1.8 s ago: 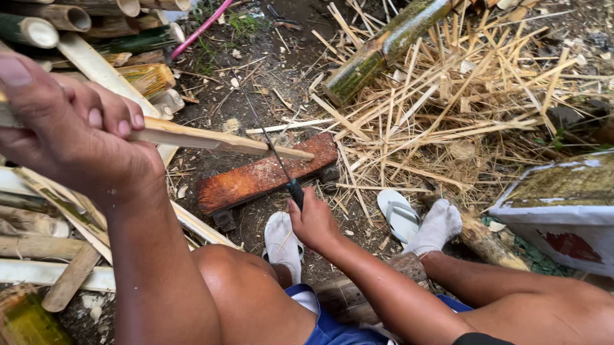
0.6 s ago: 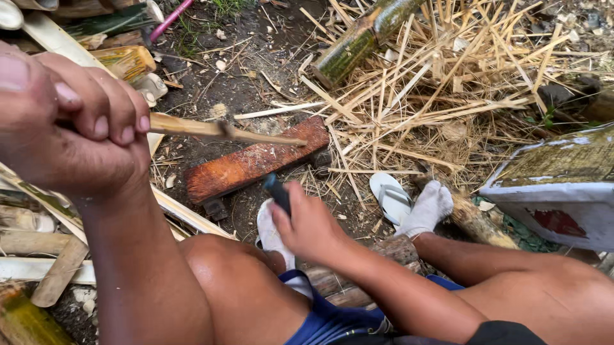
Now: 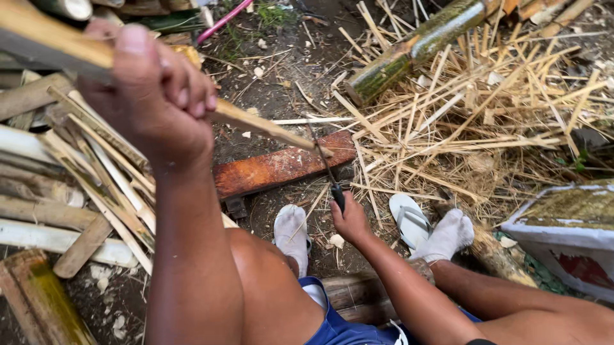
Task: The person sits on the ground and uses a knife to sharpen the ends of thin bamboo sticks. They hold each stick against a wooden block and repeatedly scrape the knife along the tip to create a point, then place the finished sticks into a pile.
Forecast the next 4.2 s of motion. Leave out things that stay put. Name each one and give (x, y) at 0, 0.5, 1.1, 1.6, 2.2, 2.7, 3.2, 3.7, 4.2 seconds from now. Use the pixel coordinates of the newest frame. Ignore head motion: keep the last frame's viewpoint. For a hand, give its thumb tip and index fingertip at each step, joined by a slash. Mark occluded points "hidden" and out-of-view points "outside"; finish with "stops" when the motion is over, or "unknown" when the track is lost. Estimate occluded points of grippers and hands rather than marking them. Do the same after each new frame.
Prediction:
long knife with dark handle: (324, 161) (331, 157) (293, 121) (303, 135) (323, 156) (317, 156) (326, 165) (328, 169) (291, 166)
split bamboo stick: (163, 86) (187, 62) (207, 72) (193, 78) (197, 87) (181, 85) (170, 95) (182, 96) (178, 93)
left hand: (134, 37)/(149, 80) (134, 46)/(164, 36) (160, 62)/(185, 63) (149, 66)/(175, 65) (123, 52)/(153, 60) (95, 46)/(134, 57) (90, 43)/(120, 52) (102, 40)/(104, 35) (129, 41)/(151, 59)
right hand: (333, 203)/(340, 203) (338, 197)/(344, 203) (312, 185)/(323, 186) (324, 197)/(333, 199) (325, 189)/(335, 191) (325, 195)/(331, 200) (331, 198)/(338, 206) (332, 198)/(342, 203) (302, 204)/(308, 198)

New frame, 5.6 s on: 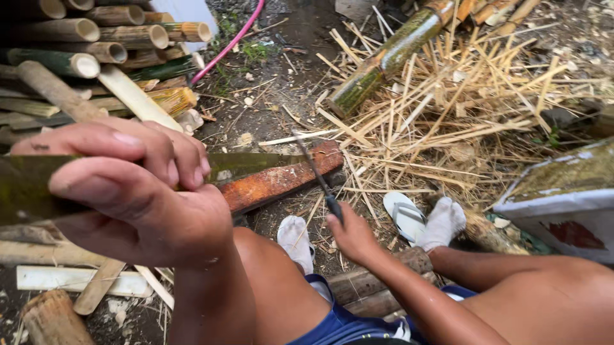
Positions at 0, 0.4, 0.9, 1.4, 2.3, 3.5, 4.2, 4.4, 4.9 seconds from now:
long knife with dark handle: (316, 172) (283, 161) (250, 185) (277, 152) (334, 177) (349, 182) (300, 118) (307, 135) (305, 148)
split bamboo stick: (144, 172) (218, 189) (212, 167) (220, 172) (270, 75) (240, 64) (230, 68) (238, 67) (234, 81)
left hand: (97, 168)/(135, 162) (154, 184)/(181, 187) (136, 157)/(171, 170) (97, 155)/(173, 194) (285, 115)/(286, 118) (274, 75)/(267, 79) (256, 64)/(256, 73) (260, 62)/(255, 73) (236, 61)/(235, 76)
right hand: (329, 220)/(336, 216) (312, 233)/(321, 221) (317, 247)/(312, 229) (301, 220)/(312, 215) (341, 216)/(349, 217) (348, 215)/(351, 220) (313, 174)/(324, 170) (317, 179)/(326, 172) (317, 184)/(326, 176)

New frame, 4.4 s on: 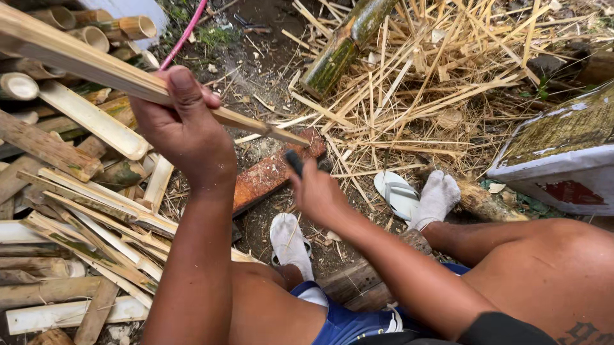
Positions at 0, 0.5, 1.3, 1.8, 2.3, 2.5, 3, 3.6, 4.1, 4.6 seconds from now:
long knife with dark handle: (275, 137) (275, 152) (322, 171) (256, 122) (263, 119) (285, 152) (307, 160) (248, 123) (311, 173) (250, 166)
split bamboo stick: (153, 88) (152, 107) (143, 96) (147, 97) (145, 93) (149, 83) (137, 97) (132, 97) (111, 103) (141, 139)
left hand: (177, 77)/(181, 89) (144, 83)/(155, 99) (95, 83)/(114, 60) (166, 79)/(169, 88) (164, 74)/(170, 82) (171, 73)/(174, 79) (129, 80)/(144, 85) (135, 82)/(144, 88) (104, 83)/(122, 98) (85, 104)/(127, 138)
right hand: (295, 183)/(304, 173) (295, 190)/(304, 178) (337, 206)/(345, 204) (282, 184)/(293, 177) (293, 180)/(302, 172) (294, 181)/(302, 173) (319, 193)/(328, 193) (289, 192)/(296, 184) (326, 210)/(334, 210) (275, 205)/(284, 190)

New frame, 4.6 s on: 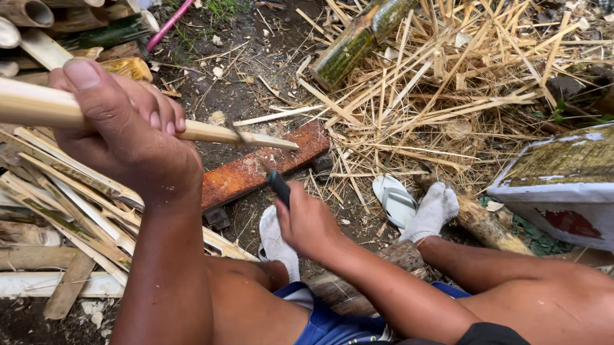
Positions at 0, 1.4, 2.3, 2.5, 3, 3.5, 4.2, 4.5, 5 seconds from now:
long knife with dark handle: (254, 153) (235, 159) (243, 152) (262, 136) (273, 143) (277, 155) (303, 165) (312, 178) (249, 134)
split bamboo stick: (139, 118) (133, 129) (134, 139) (135, 138) (127, 141) (114, 148) (96, 127) (98, 110) (121, 119)
left hand: (75, 72)/(124, 115) (102, 89)/(113, 119) (52, 93)/(61, 110) (46, 101)/(54, 119) outside/(26, 141) outside/(0, 116) outside/(35, 97) outside/(42, 84) (28, 90)/(94, 102)
right hand: (276, 198)/(287, 182) (279, 214)/(286, 190) (274, 198)/(282, 184) (279, 180)/(290, 171) (286, 182)/(296, 177) (285, 189)/(293, 179) (320, 197)/(326, 191) (329, 215)/(336, 203) (280, 198)/(289, 186)

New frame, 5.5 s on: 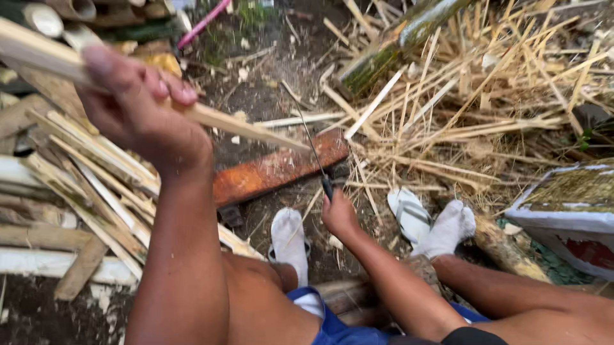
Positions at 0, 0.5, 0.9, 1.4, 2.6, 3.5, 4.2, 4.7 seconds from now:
long knife with dark handle: (313, 149) (300, 156) (306, 163) (320, 169) (293, 144) (312, 158) (279, 187) (260, 179)
split bamboo stick: (158, 98) (160, 115) (150, 98) (162, 102) (152, 101) (71, 172) (89, 273) (79, 279)
left hand: (95, 64)/(141, 84) (84, 64)/(117, 77) (91, 51)/(123, 81) (81, 75)/(137, 94) (73, 74)/(89, 66) (121, 208)/(124, 201) (175, 292)/(159, 292) (179, 310)/(149, 310)
right hand: (324, 199)/(332, 197) (311, 202)/(319, 195) (316, 207)/(325, 206) (335, 211)/(343, 212) (303, 193)/(314, 190) (318, 211)/(323, 202) (305, 218)/(315, 214) (293, 216)/(302, 208)

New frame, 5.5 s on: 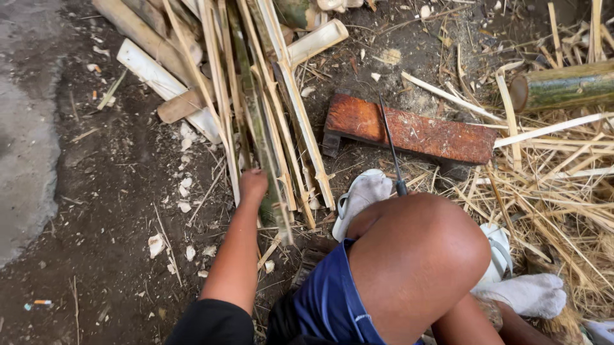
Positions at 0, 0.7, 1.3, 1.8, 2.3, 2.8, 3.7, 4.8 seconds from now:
long knife with dark handle: (391, 149) (402, 141) (526, 195) (602, 180) (613, 152) outside outside (543, 133)
split bamboo stick with dark green skin: (261, 134) outside (590, 21) outside outside hidden outside outside
left hand: (266, 173)/(265, 176) (339, 101)/(321, 92) (611, 56)/(595, 16) outside unknown
right hand: (403, 210)/(408, 209) (407, 224)/(407, 208) (490, 229)/(484, 237) (531, 237)/(520, 244) (550, 262)/(561, 238) outside (577, 243)/(588, 241) (512, 198)/(511, 206)

